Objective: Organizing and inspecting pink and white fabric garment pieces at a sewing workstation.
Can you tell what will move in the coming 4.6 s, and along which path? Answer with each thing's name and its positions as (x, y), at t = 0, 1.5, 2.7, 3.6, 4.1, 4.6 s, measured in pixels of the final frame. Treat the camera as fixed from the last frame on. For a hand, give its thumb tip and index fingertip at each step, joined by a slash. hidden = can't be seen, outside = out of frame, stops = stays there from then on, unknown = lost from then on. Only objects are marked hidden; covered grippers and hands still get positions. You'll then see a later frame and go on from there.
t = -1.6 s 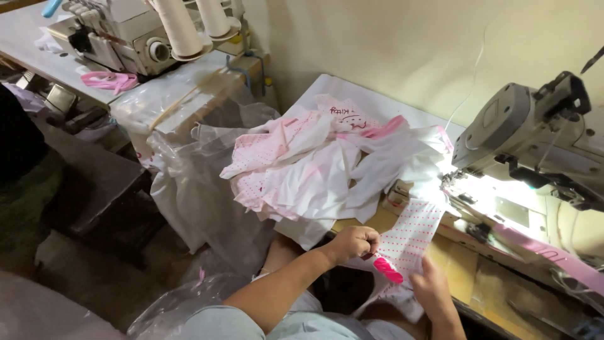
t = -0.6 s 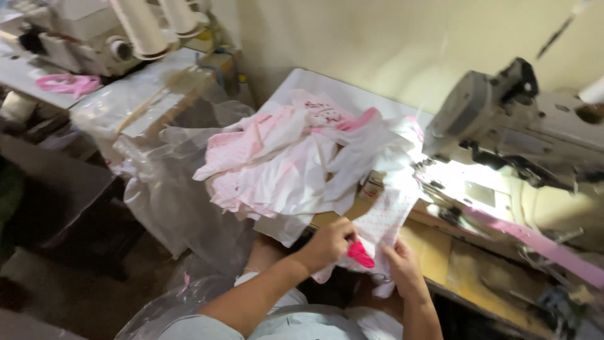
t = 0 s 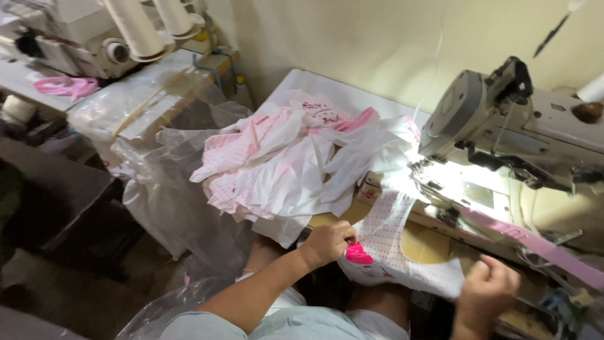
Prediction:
white pink-dotted Hello Kitty top with heart: (382, 241) (376, 210) (391, 139) (423, 246) (328, 178) (330, 190)
left hand: (344, 243)/(353, 243) (355, 210)/(367, 206) (398, 147)/(406, 137) (365, 232)/(371, 227) (327, 207)/(342, 209) (291, 202)/(291, 201)
right hand: (482, 267)/(480, 257) (404, 234)/(398, 237) (412, 199)/(411, 187) (440, 236)/(427, 229) (377, 182)/(368, 178) (357, 243)/(363, 223)

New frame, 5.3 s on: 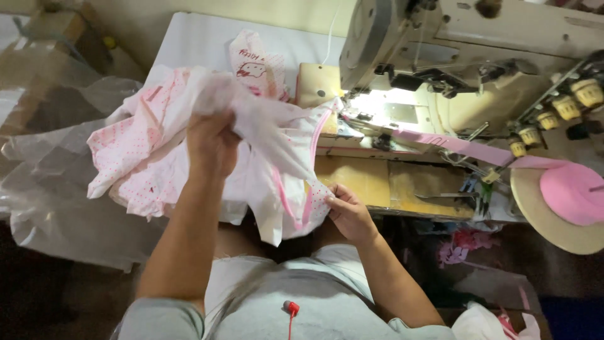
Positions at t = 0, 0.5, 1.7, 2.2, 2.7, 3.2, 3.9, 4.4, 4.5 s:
white pink-dotted Hello Kitty top with heart: (269, 146) (302, 148) (317, 147) (318, 138) (316, 147) (315, 124) (302, 74) (296, 67) (298, 67)
left hand: (235, 112)/(225, 97) (322, 132)/(330, 125) (323, 117)/(326, 100) (303, 202)/(317, 194) (285, 195)/(301, 186) (299, 109)/(307, 111) (268, 76)/(272, 65) (327, 104)/(332, 100) (325, 101)/(331, 100)
right hand: (326, 198)/(327, 194) (336, 183)/(333, 184) (338, 183)/(335, 184) (334, 173)/(334, 162) (350, 180)/(356, 167) (349, 151)/(349, 133) (349, 179)/(344, 172) stops

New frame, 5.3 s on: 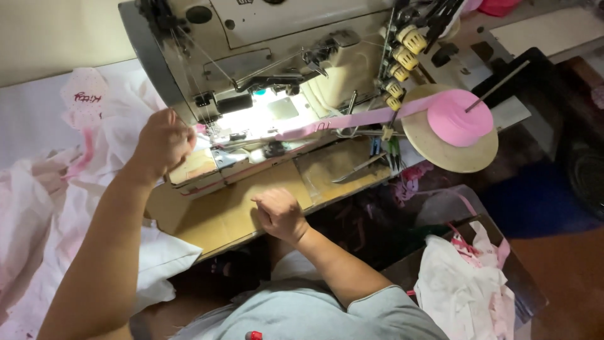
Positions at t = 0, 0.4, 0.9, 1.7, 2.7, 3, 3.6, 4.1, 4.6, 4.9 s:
white pink-dotted Hello Kitty top with heart: (127, 113) (146, 119) stops
white pink-dotted Hello Kitty top with heart: (137, 255) (137, 255) (137, 255) (150, 337) (139, 273) (159, 230) (167, 234) (198, 182) (205, 187) (205, 204)
left hand: (197, 148)/(193, 144) (32, 152)/(39, 144) (103, 146)/(88, 123) outside (131, 239)/(119, 214) (167, 171)/(153, 153) (222, 171)/(215, 150) (160, 190)/(150, 185) (196, 215)/(208, 207) (230, 232)/(232, 214)
right hand: (260, 204)/(253, 201) (256, 207)/(251, 202) (259, 205)/(250, 205) (197, 301)/(195, 300) (219, 254)/(210, 235) (232, 226)/(227, 224) (262, 217)/(259, 220) (249, 209)/(249, 216) (234, 202)/(238, 209) (247, 197)/(245, 199)

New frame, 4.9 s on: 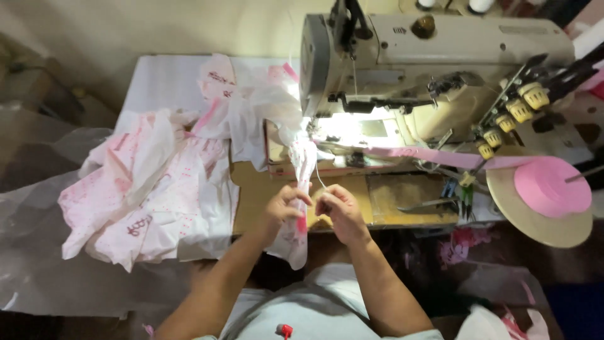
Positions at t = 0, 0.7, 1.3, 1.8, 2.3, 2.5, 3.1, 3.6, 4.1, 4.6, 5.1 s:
white pink-dotted Hello Kitty top with heart: (297, 184) (312, 189) (308, 185) (306, 185) (307, 186) (308, 187) (308, 186) (308, 185) (308, 186) (310, 187) (313, 203)
left hand: (307, 216)/(313, 202) (306, 241)/(311, 236) (288, 222)/(297, 221) (288, 220)/(295, 219) (287, 219)/(295, 217) (284, 219)/(295, 216) (284, 221)/(295, 219) (284, 221)/(295, 218) (284, 222)/(294, 218) (294, 227)/(302, 221) (277, 238)/(293, 236)
right hand: (323, 194)/(321, 195) (327, 188)/(316, 190) (313, 198)/(306, 192) (315, 200)/(311, 196) (315, 200)/(313, 196) (314, 200)/(312, 196) (316, 203)/(313, 196) (317, 205)/(313, 196) (318, 207)/(313, 197) (320, 208)/(315, 197) (341, 235)/(335, 187)

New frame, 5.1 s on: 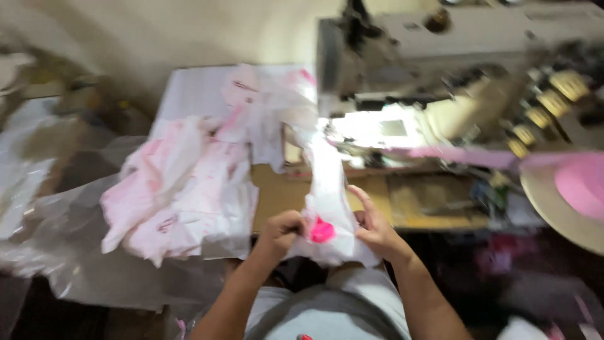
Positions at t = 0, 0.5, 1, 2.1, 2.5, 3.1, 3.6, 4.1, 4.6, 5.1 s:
white pink-dotted Hello Kitty top with heart: (327, 203) (322, 200) (326, 212) (318, 196) (316, 192) (299, 149) (295, 148) (297, 125) (289, 96) (318, 214)
left hand: (291, 238)/(306, 236) (290, 233)/(302, 233) (280, 233)/(290, 235) (286, 233)/(296, 229) (286, 213)/(296, 206) (308, 156)/(309, 149) (311, 176)/(308, 155) (304, 133)/(315, 123) (276, 107)/(281, 99) (303, 199)/(305, 191)
right hand: (355, 236)/(350, 187) (358, 193)/(360, 174) (386, 230)/(388, 226) (340, 196)/(336, 194) (340, 202)/(335, 204) (339, 183)/(336, 182) (343, 203)/(340, 189) (337, 172)/(333, 159) (334, 179)/(333, 161) (353, 228)/(349, 220)

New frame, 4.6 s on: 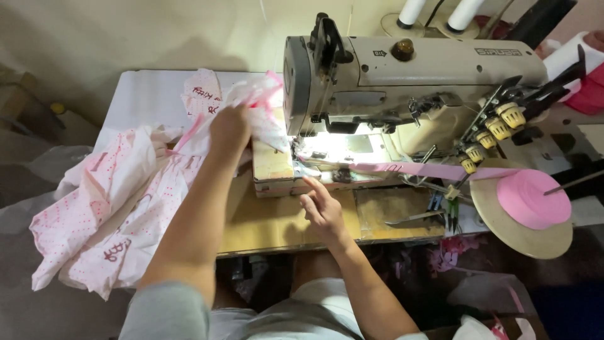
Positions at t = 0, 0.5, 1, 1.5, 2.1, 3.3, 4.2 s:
white pink-dotted Hello Kitty top with heart: (257, 109) (289, 232) (210, 221) (258, 208) (279, 213) (284, 195) (269, 175)
left hand: (243, 120)/(249, 112) (273, 217)/(275, 208) (269, 245)/(254, 247) (268, 190)/(264, 193) (275, 166)/(275, 166) (278, 174)/(281, 158) (278, 165)/(268, 160)
right hand: (305, 196)/(304, 178) (325, 246)/(321, 238) (244, 211)/(240, 190) (270, 233)/(264, 229) (304, 216)/(300, 216) (318, 212)/(320, 214) (299, 183)/(297, 165)

